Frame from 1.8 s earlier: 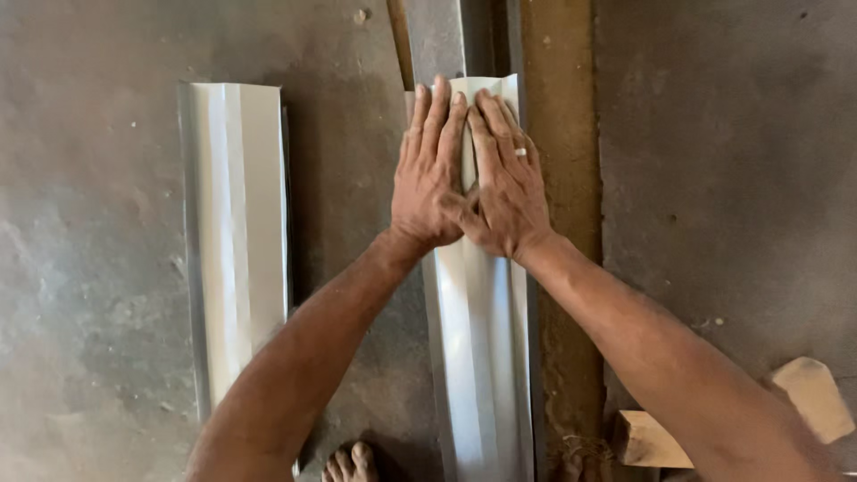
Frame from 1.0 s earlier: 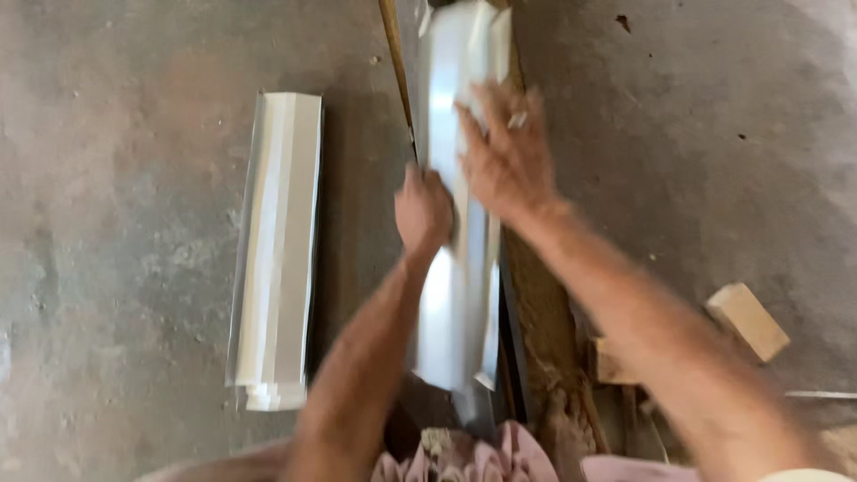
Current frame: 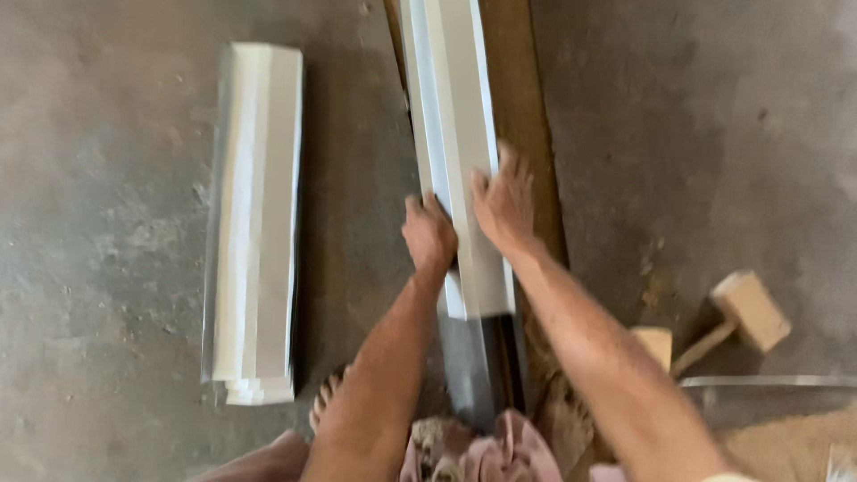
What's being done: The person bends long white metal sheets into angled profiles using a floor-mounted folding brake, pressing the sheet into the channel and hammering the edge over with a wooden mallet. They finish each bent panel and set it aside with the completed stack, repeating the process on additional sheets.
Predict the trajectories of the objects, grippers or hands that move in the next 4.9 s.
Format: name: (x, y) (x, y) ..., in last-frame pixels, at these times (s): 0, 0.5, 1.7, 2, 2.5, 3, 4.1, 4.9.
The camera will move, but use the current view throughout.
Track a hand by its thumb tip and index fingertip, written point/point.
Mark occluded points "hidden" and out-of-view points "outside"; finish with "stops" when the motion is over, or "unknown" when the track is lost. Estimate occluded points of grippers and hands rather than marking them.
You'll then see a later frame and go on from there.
white creased metal sheet: (455, 147) (457, 200) (469, 220) (471, 210) (451, 146) (467, 227) (152, 220) (152, 220)
left hand: (430, 194)/(426, 203) (429, 207)/(425, 218) (474, 144)/(438, 85) (469, 150)/(436, 93) (456, 166)/(435, 112) (453, 147)/(420, 119) (288, 234)/(224, 187) (279, 261)/(227, 195)
right hand: (477, 175)/(503, 143) (435, 218)/(448, 176) (471, 314)/(465, 275) (428, 148)/(450, 92) (473, 130)/(459, 99) (463, 140)/(483, 112) (436, 245)/(448, 210) (432, 241)/(442, 207)

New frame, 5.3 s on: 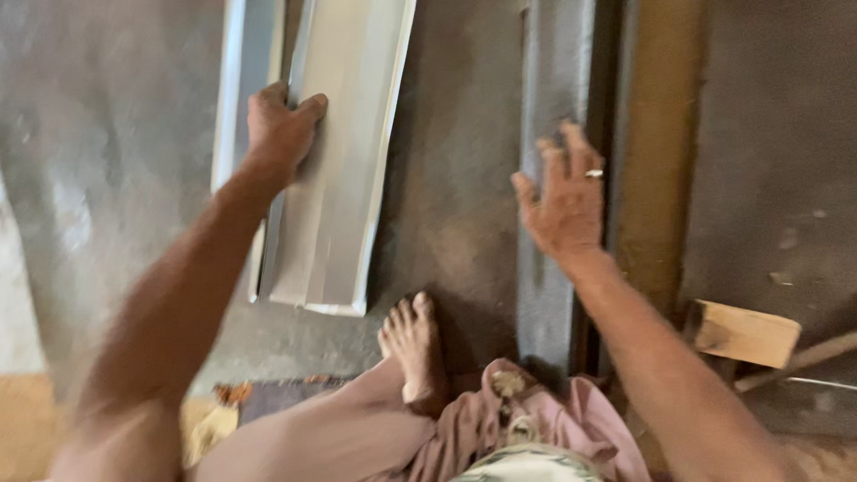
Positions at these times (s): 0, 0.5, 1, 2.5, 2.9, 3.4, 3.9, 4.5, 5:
white creased metal sheet: (337, 120) (564, 99) (570, 88) (570, 149) (572, 174) (578, 145) (569, 176) (605, 81) outside
left hand: (330, 102)/(282, 83) (556, 103)/(497, 96) (561, 94)/(509, 83) (521, 179)/(502, 177) (601, 59)/outside (593, 57)/outside (595, 53)/outside outside (657, 63)/(749, 5)
right hand: (516, 176)/(544, 142) (578, 149)/(587, 110) (568, 152)/(587, 99) (565, 208)/(589, 148) (562, 254)/(581, 204) (552, 72)/outside (557, 47)/outside outside (614, 96)/(614, 67)

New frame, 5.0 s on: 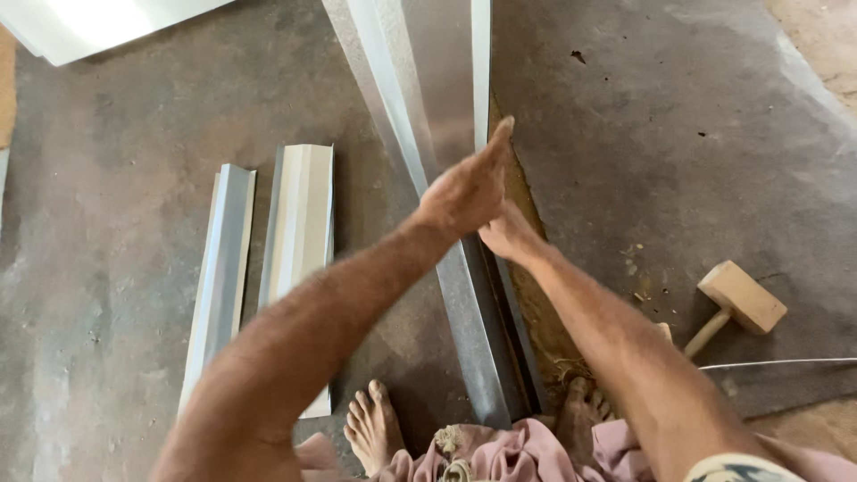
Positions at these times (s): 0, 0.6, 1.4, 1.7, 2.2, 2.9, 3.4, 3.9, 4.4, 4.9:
white creased metal sheet: (435, 94) (453, 211) (454, 227) (451, 249) (435, 236) (460, 254) (461, 249) (440, 211) (462, 268) (335, 168)
left hand: (461, 183)/(487, 151) (440, 259)/(433, 264) (435, 242)/(436, 254) (432, 263)/(430, 272) (428, 264)/(432, 272) (436, 249)/(410, 228) (459, 199)/(426, 163) (446, 203)/(427, 171) (448, 216)/(422, 186) (346, 255)/(299, 208)
right hand: (470, 210)/(466, 195) (487, 264)/(492, 285) (437, 243)/(447, 202) (435, 269)/(442, 229) (449, 257)/(439, 232) (477, 336)/(467, 294) (419, 196)/(433, 159) (454, 187)/(447, 170) (461, 199)/(480, 177) (365, 173)/(359, 173)

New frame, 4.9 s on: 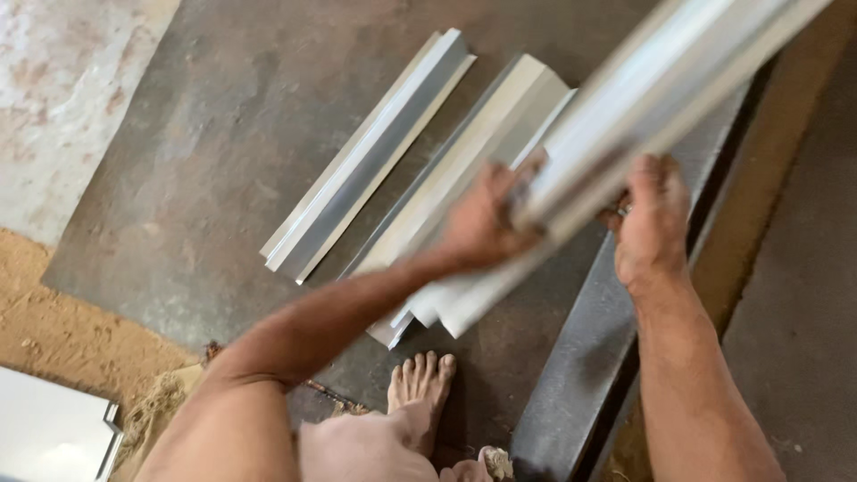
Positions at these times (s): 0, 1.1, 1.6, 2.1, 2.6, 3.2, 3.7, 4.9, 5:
white creased metal sheet: (616, 134) (389, 125) stops
white creased metal sheet: (449, 187) (437, 182) (642, 246) (660, 263) (642, 295) (654, 292) (639, 307) (661, 303) (645, 321)
left hand: (543, 236)/(542, 150) (400, 171)/(402, 160) (644, 250)/(588, 207) (648, 281)/(610, 257) (641, 281)/(605, 245) (610, 285)/(602, 270) (590, 318)/(568, 294) (696, 251)/(692, 190) (689, 247)/(690, 186)
right hand: (644, 168)/(628, 157) (578, 302)/(587, 298) (724, 285)/(718, 277) (640, 312)/(676, 276) (634, 308)/(676, 280) (632, 330)/(680, 291) (612, 365)/(659, 326) (672, 251)/(711, 215) (667, 241)/(712, 206)

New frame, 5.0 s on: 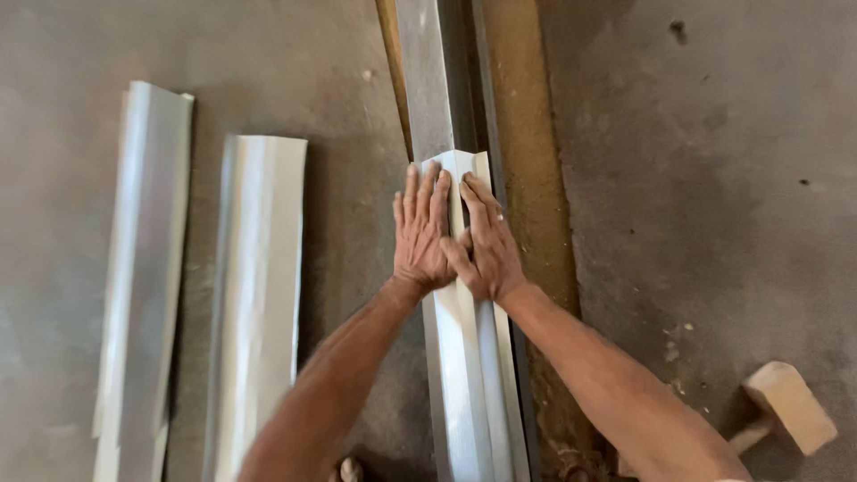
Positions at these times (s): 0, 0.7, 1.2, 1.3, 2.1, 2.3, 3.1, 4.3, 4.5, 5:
white creased metal sheet: (469, 328) (441, 259) (472, 268) (450, 283) (478, 265) (470, 291) (467, 273) (454, 251) (452, 247) (463, 323)
left hand: (476, 225)/(442, 169) (531, 236)/(532, 222) (436, 315)/(422, 314) (399, 382)/(379, 368) (442, 280)/(435, 284) (436, 291)/(432, 297) (426, 296)/(428, 307) (459, 257)/(446, 199) (450, 249)/(440, 193) (457, 287)/(435, 224)
right hand: (445, 240)/(465, 182) (548, 275)/(567, 250) (487, 288)/(503, 282) (422, 301)/(442, 278) (452, 298)/(472, 256) (449, 319)/(469, 274) (455, 317)/(460, 267) (453, 243)/(462, 202) (470, 245)/(461, 195) (484, 251)/(475, 255)

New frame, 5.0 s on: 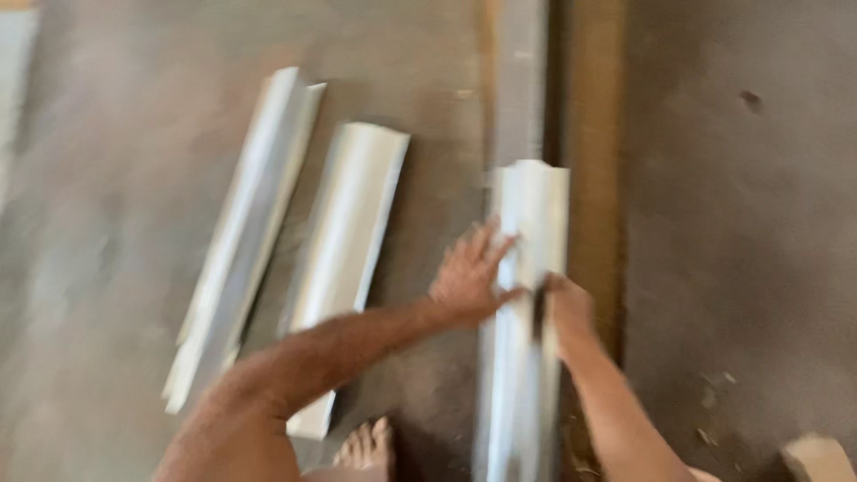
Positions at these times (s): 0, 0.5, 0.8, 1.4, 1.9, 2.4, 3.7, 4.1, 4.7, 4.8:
white creased metal sheet: (522, 328) (293, 210) (251, 222) (238, 324) stops
white creased metal sheet: (341, 268) (341, 268) (341, 268) (349, 267) (362, 303) (546, 280) hidden (528, 339) (530, 299) (531, 300)
left hand: (521, 295)/(512, 234) (318, 293)/(278, 232) (250, 284)/(216, 248) (359, 344)/(337, 282) (374, 360)/(346, 291) (502, 312)/(485, 250) unknown
right hand: (549, 270)/(538, 274) (444, 239)/(447, 229) (468, 330)/(477, 315) (469, 329)/(484, 315) (459, 315)/(470, 298) (576, 288)/(570, 278) unknown

